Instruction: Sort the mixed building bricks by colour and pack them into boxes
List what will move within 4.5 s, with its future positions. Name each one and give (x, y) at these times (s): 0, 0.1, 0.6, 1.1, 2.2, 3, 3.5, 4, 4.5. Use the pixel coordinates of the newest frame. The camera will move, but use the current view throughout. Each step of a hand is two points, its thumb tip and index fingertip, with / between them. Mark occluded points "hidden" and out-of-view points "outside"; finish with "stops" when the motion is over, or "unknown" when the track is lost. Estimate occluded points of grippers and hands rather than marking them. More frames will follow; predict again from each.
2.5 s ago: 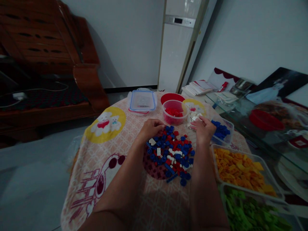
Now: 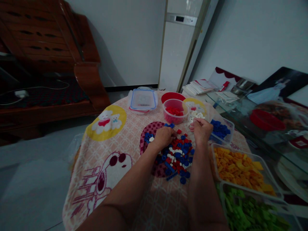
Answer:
pile of mixed blue, red and white bricks: (174, 153) (174, 153) (174, 153) (174, 153) (169, 147) (173, 141) (174, 140) (174, 140) (173, 138)
rectangular white brick: (159, 150) (159, 150) (159, 150) (159, 150) (159, 150) (158, 148) (158, 147) (161, 142) (161, 142)
small white brick: hidden hidden (174, 127) (183, 124) hidden hidden hidden hidden hidden
left hand: (173, 138)/(176, 137) (174, 138)/(176, 137) (174, 127)/(173, 131) (171, 125)/(168, 130) (197, 160)/(197, 159) (183, 139)/(186, 137) (164, 153)/(160, 133) (187, 147)/(185, 142) (187, 147)/(187, 148)
right hand: (194, 120)/(192, 119) (194, 121)/(191, 120) (177, 128)/(176, 127) (182, 125)/(183, 124) (211, 114)/(209, 115) (208, 115)/(206, 116) (207, 116)/(205, 117) (205, 117)/(203, 117) (202, 117)/(200, 118)

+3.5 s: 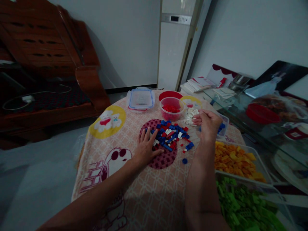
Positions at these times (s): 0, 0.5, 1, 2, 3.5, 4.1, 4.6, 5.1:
rectangular white brick: (155, 142) (158, 137) (158, 137) (158, 137) (164, 128) (166, 123) hidden hidden
left hand: (162, 148)/(157, 130) (183, 142)/(181, 137) (183, 142)/(183, 142) (154, 128)/(154, 130) (164, 129)/(164, 129) (165, 123)/(163, 123) (157, 126)/(159, 123) (158, 129)/(160, 123)
right hand: (199, 111)/(198, 112) (197, 112)/(196, 112) (195, 112)/(194, 113) (192, 116)/(191, 115) (180, 118)/(179, 118) (168, 123)/(168, 125) (198, 117)/(196, 115) (190, 115)/(188, 115)

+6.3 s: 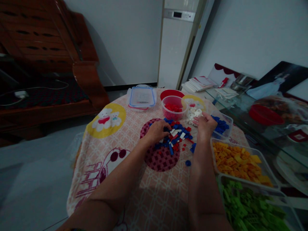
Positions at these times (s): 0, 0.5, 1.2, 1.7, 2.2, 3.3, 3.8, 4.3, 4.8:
white brick: (173, 132) hidden hidden (174, 127) (197, 118) hidden hidden hidden hidden
small white brick: hidden hidden hidden hidden hidden (177, 124) (199, 117) hidden hidden
left hand: (167, 133)/(170, 131) (174, 133)/(173, 131) (173, 136)/(174, 133) (173, 131)/(174, 127) (175, 135)/(174, 134) (173, 129)/(174, 126) (177, 136)/(180, 134) (177, 136)/(180, 135) (176, 131)/(181, 128)
right hand: (198, 116)/(200, 112) (193, 117)/(190, 115) (187, 117)/(186, 117) (175, 127)/(175, 126) (196, 116)/(199, 112) (180, 122)/(180, 122) (200, 116)/(203, 112) (193, 115)/(192, 115) (180, 122)/(179, 121)

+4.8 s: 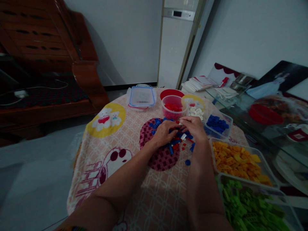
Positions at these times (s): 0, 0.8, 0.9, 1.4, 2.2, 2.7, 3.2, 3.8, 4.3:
flat white brick: (183, 136) (183, 137) (183, 138) (183, 139) (176, 125) (201, 113) (203, 113) hidden hidden
left hand: (176, 131)/(181, 128) (184, 145)/(187, 137) (183, 144)/(188, 137) (182, 142)/(183, 139) (176, 125)/(176, 124) (183, 136)/(186, 136) (184, 147)/(184, 146) (178, 129)/(183, 127) (179, 127)/(181, 121)
right hand: (180, 121)/(179, 121) (200, 115)/(200, 112) (200, 115)/(199, 112) (198, 115)/(197, 114) (177, 123)/(175, 123) (200, 114)/(202, 111) (201, 115)/(203, 110) (195, 115)/(194, 112) (177, 123)/(177, 122)

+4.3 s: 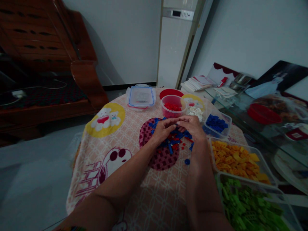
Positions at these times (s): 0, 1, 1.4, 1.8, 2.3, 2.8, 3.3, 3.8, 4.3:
left hand: (178, 126)/(180, 121) (176, 134)/(183, 133) (171, 134)/(174, 135) (175, 136)/(174, 138) (174, 130)/(175, 130) (173, 126)/(174, 125) (179, 144)/(180, 137) (178, 136)/(179, 131) (176, 138)/(178, 139)
right hand: (177, 122)/(176, 121) (194, 115)/(196, 110) (192, 116)/(192, 113) (191, 116)/(191, 113) (180, 122)/(178, 121) (176, 124)/(176, 124) (199, 115)/(202, 112) (199, 114)/(202, 109) (196, 114)/(198, 110)

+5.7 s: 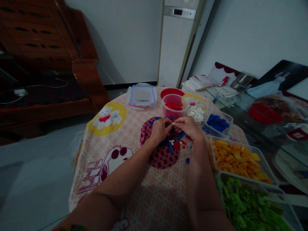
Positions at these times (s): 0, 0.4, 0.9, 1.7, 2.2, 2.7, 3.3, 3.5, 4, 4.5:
tiny white brick: (173, 124) (173, 125) (173, 124) (196, 116) hidden hidden hidden hidden hidden hidden
left hand: (172, 125)/(173, 125) (172, 126)/(171, 128) (171, 126)/(170, 128) (175, 124)/(173, 127) (176, 124)/(174, 126) (175, 124)/(173, 126) (174, 126)/(174, 126) (175, 129)/(177, 130) (181, 143)/(179, 142) (179, 135)/(178, 135)
right hand: (172, 125)/(173, 125) (173, 126)/(173, 126) (173, 126)/(174, 127) (196, 114)/(198, 112) (196, 114)/(195, 110) (183, 116)/(182, 116) (183, 118)/(183, 118) (196, 114)/(198, 112) (196, 115)/(198, 111) (189, 117)/(188, 115)

